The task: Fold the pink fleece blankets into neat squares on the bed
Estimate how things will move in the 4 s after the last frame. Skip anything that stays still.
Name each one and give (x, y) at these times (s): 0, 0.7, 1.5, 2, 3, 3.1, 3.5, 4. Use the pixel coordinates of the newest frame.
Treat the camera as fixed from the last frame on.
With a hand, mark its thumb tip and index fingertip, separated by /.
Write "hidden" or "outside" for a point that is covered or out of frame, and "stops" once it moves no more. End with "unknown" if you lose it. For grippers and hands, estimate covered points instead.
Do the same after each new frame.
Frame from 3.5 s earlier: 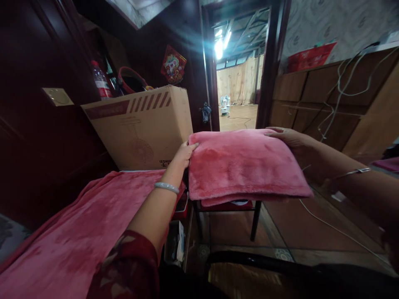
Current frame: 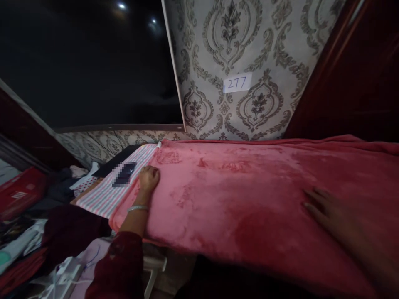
long pink fleece blanket: (262, 203) (252, 199) (247, 194) (253, 198) (251, 200) (251, 201) (251, 203) (255, 204)
left hand: (158, 171)/(159, 171) (159, 173)/(160, 175) (152, 167)/(153, 168) (150, 166)/(150, 167) (156, 166)/(156, 170) (156, 167)/(156, 172) (155, 167)/(155, 173) (155, 178)/(156, 176)

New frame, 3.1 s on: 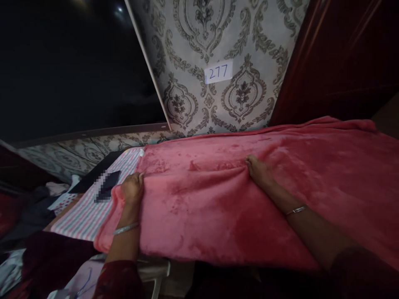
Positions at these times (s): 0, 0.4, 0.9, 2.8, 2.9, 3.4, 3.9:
long pink fleece blanket: (246, 199) (247, 201) (248, 199) (253, 184) (253, 183) (245, 184) hidden
left hand: (141, 174)/(142, 180) (140, 175)/(141, 181) (142, 186)/(143, 184) (166, 144)/(162, 138) (166, 144)/(163, 139) (149, 164)/(147, 170) unknown
right hand: (246, 161)/(244, 163) (242, 167)/(246, 173) (253, 174)/(252, 173) (261, 138)/(263, 143) (260, 136)/(262, 141) (257, 144)/(257, 145) (223, 205)/(213, 198)

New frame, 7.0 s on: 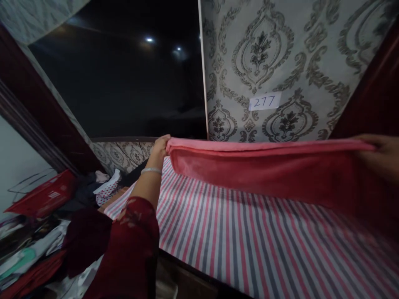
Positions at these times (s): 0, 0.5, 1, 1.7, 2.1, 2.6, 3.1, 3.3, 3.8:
long pink fleece blanket: (293, 173) (281, 187) (285, 211) (280, 210) (277, 207) (282, 208) (279, 205) (278, 205) (289, 206)
left hand: (173, 134)/(169, 134) (161, 160)/(158, 159) (150, 188)/(150, 189) (245, 172)/(243, 167) (248, 171)/(244, 166) (245, 171)/(242, 165) (247, 169)/(242, 166) (249, 169)/(244, 166) (252, 169)/(244, 159)

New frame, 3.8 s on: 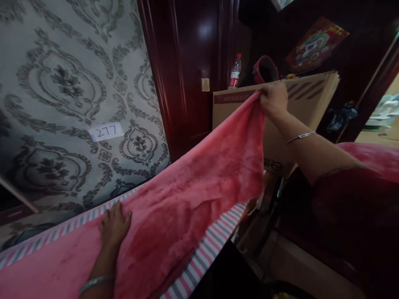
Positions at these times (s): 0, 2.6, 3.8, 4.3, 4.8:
long pink fleece blanket: (165, 220) (168, 208) (154, 217) (151, 223) (150, 216)
left hand: (127, 209)/(117, 203) (159, 201)/(159, 201) (190, 221)/(192, 220) (189, 227)/(193, 221) (186, 227)/(190, 222)
right hand: (261, 96)/(255, 93) (246, 162)/(247, 163) (252, 167)/(255, 167) (261, 165)/(263, 165) (261, 160)/(263, 162)

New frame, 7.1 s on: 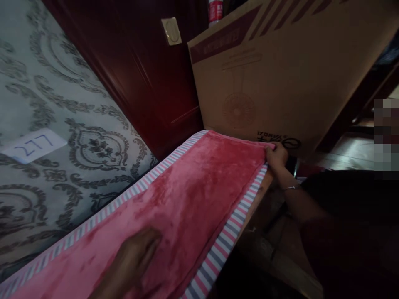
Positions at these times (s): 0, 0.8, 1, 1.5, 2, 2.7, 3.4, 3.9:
long pink fleece blanket: (162, 224) (180, 206) (181, 204) (205, 193) (207, 186) (180, 186) (151, 221) (141, 247)
left hand: (155, 244)/(160, 249) (158, 173)/(156, 174) (162, 170)/(158, 166) (198, 140)/(197, 141) (199, 131)/(201, 129) (238, 170)/(236, 166) (237, 183)/(236, 176) (202, 209)/(205, 198)
right hand: (265, 148)/(267, 144) (263, 148)/(264, 143) (261, 147)/(264, 142) (264, 145)/(262, 142) (260, 138)/(256, 133) (258, 142)/(255, 138) (259, 145)/(257, 141) (260, 145)/(257, 143)

